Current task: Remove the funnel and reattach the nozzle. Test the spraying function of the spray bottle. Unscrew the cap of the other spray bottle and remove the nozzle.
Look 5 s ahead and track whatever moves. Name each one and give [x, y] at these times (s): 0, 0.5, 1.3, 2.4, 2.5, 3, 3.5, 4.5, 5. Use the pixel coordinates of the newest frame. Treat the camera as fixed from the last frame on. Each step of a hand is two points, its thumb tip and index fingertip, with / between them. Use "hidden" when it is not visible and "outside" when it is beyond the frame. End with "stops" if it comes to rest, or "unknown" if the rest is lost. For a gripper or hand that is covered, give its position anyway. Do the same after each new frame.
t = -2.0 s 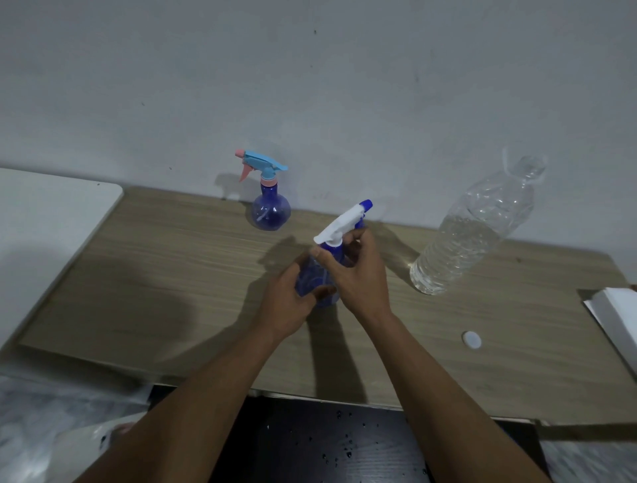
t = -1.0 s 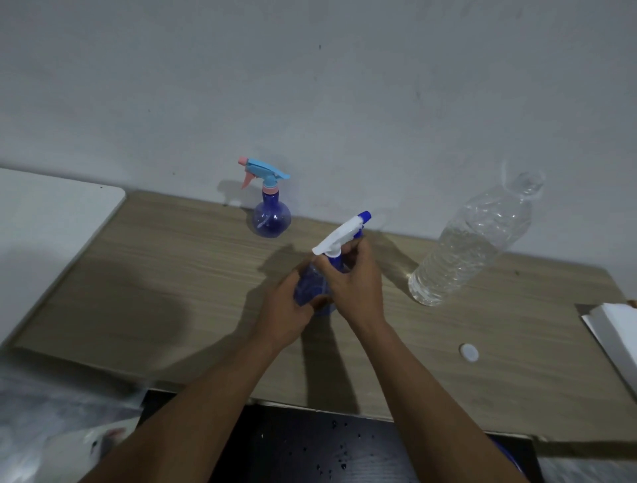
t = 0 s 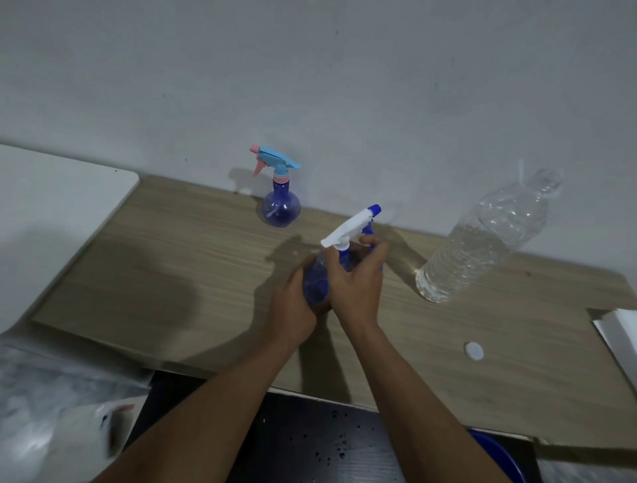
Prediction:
blue spray bottle with white nozzle: [325, 273] [327, 298] [327, 438] [357, 420] [343, 394] [214, 222] [210, 179] [216, 172] [216, 172]
small round purple bottle: [281, 206] [281, 206] [281, 206] [281, 206] [281, 206] [281, 206] [281, 206] [289, 213] [307, 231]
light blue and pink spray nozzle: [276, 159] [276, 159] [276, 159] [276, 159] [276, 159] [276, 159] [276, 159] [281, 167] [310, 177]
left hand: [322, 294]/[315, 258] [291, 307]/[276, 278] [191, 324]/[175, 295] [196, 324]/[179, 295] [202, 319]/[188, 289] [208, 265]/[208, 226] [199, 183]/[206, 185] [273, 205]/[275, 203] [298, 238]/[295, 205]
right hand: [327, 247]/[356, 241] [323, 247]/[333, 226] [264, 360]/[280, 371] [294, 347]/[307, 336] [290, 309]/[302, 312] [207, 189]/[203, 173] [207, 139]/[199, 128] [287, 179]/[277, 146] [293, 178]/[302, 168]

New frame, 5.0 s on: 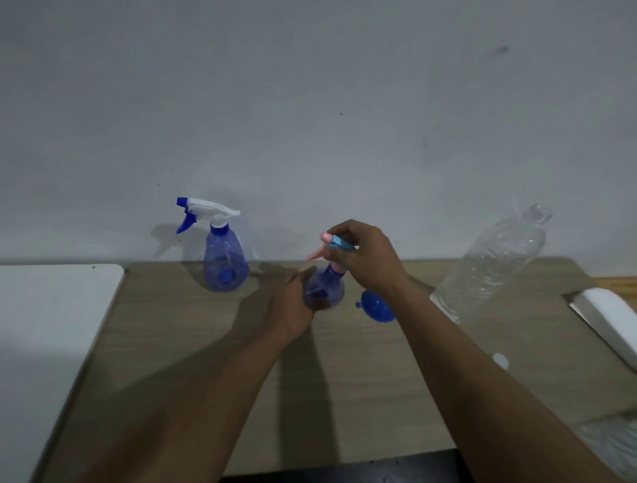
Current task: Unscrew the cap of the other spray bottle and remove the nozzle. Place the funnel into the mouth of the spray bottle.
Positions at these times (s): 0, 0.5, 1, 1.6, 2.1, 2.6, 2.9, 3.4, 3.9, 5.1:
small round purple bottle: [324, 288] [377, 349] [371, 364] [365, 367] [362, 364] [369, 363] [369, 354] [362, 351] [359, 355] [360, 357]
light blue and pink spray nozzle: [339, 244] [404, 321] [405, 332] [406, 337] [416, 336] [417, 330] [458, 293] [468, 305] [428, 354] [480, 384]
blue plastic funnel: [376, 306] [376, 306] [376, 306] [376, 306] [376, 306] [376, 306] [376, 306] [376, 306] [376, 306] [410, 295]
left hand: [327, 300]/[312, 267] [390, 373]/[381, 338] [398, 383]/[384, 355] [388, 381]/[378, 357] [390, 379]/[373, 347] [399, 380]/[375, 348] [411, 383]/[374, 345] [399, 385]/[380, 356] [399, 384]/[379, 357] [399, 384]/[374, 355]
right hand: [324, 249]/[328, 236] [397, 339]/[403, 326] [398, 348]/[405, 335] [391, 358]/[402, 332] [398, 356]/[399, 336] [402, 340]/[409, 309] [434, 304]/[446, 264] [457, 311]/[460, 288] [432, 357]/[430, 356] [422, 308]/[425, 274]

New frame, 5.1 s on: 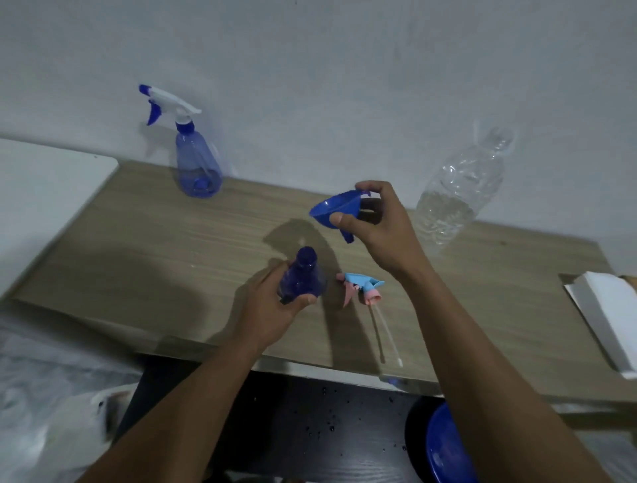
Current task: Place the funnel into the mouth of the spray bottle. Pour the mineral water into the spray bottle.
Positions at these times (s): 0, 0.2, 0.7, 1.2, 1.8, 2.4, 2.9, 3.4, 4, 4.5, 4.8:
small round purple bottle: [303, 278] [304, 277] [301, 283] [299, 281] [298, 282] [316, 285] [316, 284] [314, 285] [309, 289] [307, 290] [304, 292]
blue plastic funnel: [337, 210] [317, 213] [313, 236] [307, 241] stops
clear plastic water bottle: [461, 192] [461, 192] [461, 192] [461, 192] [461, 192] [449, 206] [444, 208] [468, 198] [424, 224] [437, 236] [432, 244]
left hand: [314, 297]/[299, 267] [312, 299]/[300, 267] [309, 298]/[297, 264] [309, 297]/[297, 264] [315, 284]/[267, 237] [340, 251]/[288, 207] [333, 255]/[294, 211] stops
right hand: [335, 217]/[355, 190] [315, 242]/[340, 197] [311, 271]/[330, 222] [300, 267]/[327, 218] [356, 230]/[382, 204] [428, 183]/[499, 153] [425, 178]/[491, 139] [439, 170]/[538, 85] [388, 223]/[400, 152] [393, 236]/[377, 169] [386, 242]/[364, 178]

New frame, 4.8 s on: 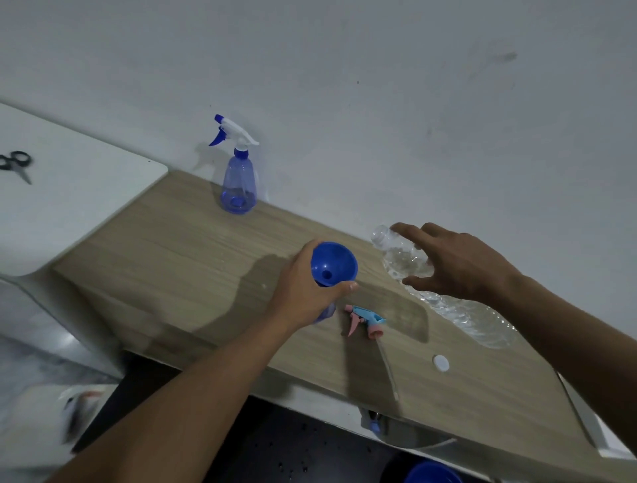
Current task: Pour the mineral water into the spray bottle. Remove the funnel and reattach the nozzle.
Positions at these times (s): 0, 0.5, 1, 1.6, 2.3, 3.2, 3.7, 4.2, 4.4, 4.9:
clear plastic water bottle: [442, 288] [440, 292] [440, 294] [440, 293] [440, 297] [440, 295] [427, 268] [444, 263] [444, 262] [453, 254]
left hand: [356, 284]/[330, 242] [357, 285]/[333, 245] [357, 284]/[336, 249] [357, 284]/[337, 245] [355, 284]/[335, 248] [356, 285]/[337, 249] [356, 287]/[334, 247] [355, 288]/[330, 244] [355, 287]/[330, 242] [352, 304]/[308, 237]
right hand: [402, 280]/[393, 223] [398, 284]/[381, 229] [398, 286]/[374, 234] [396, 285]/[373, 232] [396, 288]/[372, 235] [397, 284]/[377, 233] [405, 253]/[429, 200] [435, 242]/[494, 222] [438, 240]/[510, 213] [422, 262]/[464, 237]

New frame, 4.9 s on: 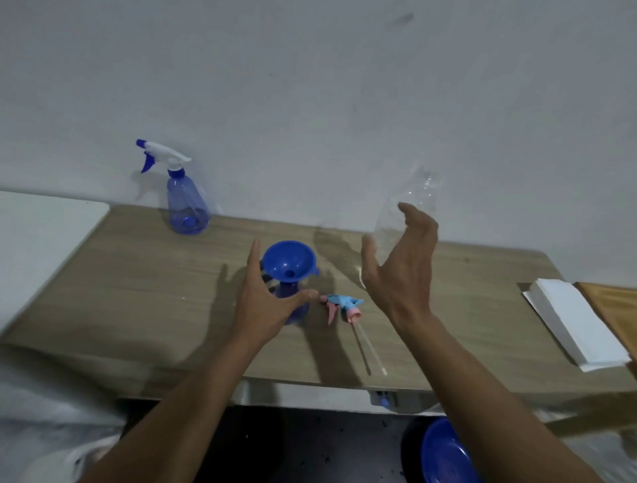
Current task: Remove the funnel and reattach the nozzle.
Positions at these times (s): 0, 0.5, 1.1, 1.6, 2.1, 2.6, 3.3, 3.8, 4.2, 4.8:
light blue and pink spray nozzle: [343, 304] [343, 304] [343, 304] [343, 304] [337, 306] [347, 288] [303, 183] [284, 252] [280, 258] [286, 254]
blue plastic funnel: [289, 262] [277, 259] [322, 230] [319, 247] [317, 259] stops
left hand: [316, 296]/[259, 242] [296, 300]/[286, 288] [297, 300]/[286, 293] [295, 297]/[289, 286] [295, 300]/[289, 284] [296, 299]/[291, 285] [296, 300]/[290, 288] [297, 295]/[291, 287] [298, 295]/[291, 286] [291, 299]/[290, 282]
right hand: [370, 239]/[402, 205] [266, 276]/[278, 228] [314, 241]/[329, 215] [311, 263]/[325, 244] [325, 286]/[330, 271] [340, 294]/[344, 287] [297, 195]/[304, 171] [286, 263]/[285, 243] [284, 276]/[283, 259] [273, 276]/[286, 275]

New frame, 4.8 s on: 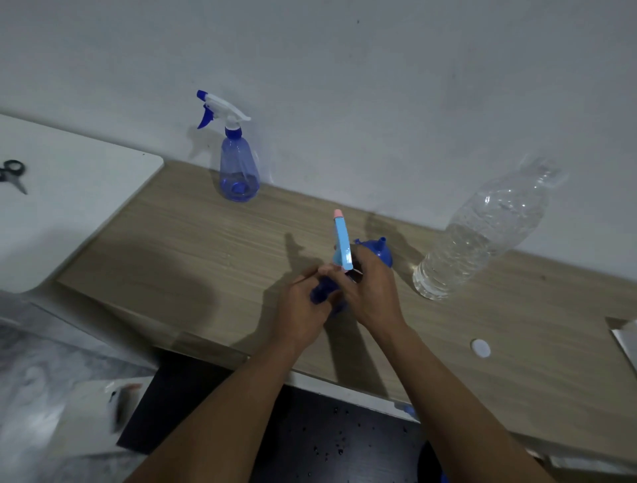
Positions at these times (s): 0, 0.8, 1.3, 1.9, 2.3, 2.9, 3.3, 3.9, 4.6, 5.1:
left hand: [338, 291]/[340, 272] [340, 293]/[342, 268] [337, 294]/[342, 272] [335, 295]/[339, 269] [336, 295]/[338, 268] [331, 297]/[338, 267] [329, 297]/[336, 272] [338, 293]/[338, 268] [335, 294]/[336, 267] [327, 299]/[337, 273]

